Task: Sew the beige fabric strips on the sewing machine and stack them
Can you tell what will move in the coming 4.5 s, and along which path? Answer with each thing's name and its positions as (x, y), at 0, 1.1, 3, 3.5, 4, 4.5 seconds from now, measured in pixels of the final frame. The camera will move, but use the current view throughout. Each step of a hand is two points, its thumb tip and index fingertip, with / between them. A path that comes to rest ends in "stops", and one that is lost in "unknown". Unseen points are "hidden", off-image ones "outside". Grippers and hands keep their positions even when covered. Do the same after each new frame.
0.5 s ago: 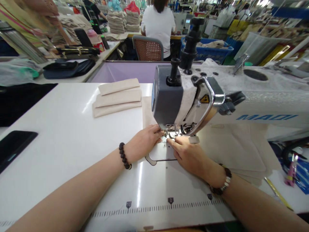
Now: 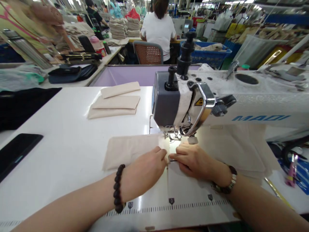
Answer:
folded beige fabric strip: (135, 151) (136, 132) (139, 94) stops
flat beige fabric piece: (234, 148) (234, 148) (234, 148) (219, 148) (235, 159) outside
left hand: (165, 165)/(164, 171) (163, 142)/(166, 144) unknown
right hand: (178, 160)/(173, 161) (175, 152)/(167, 145) unknown

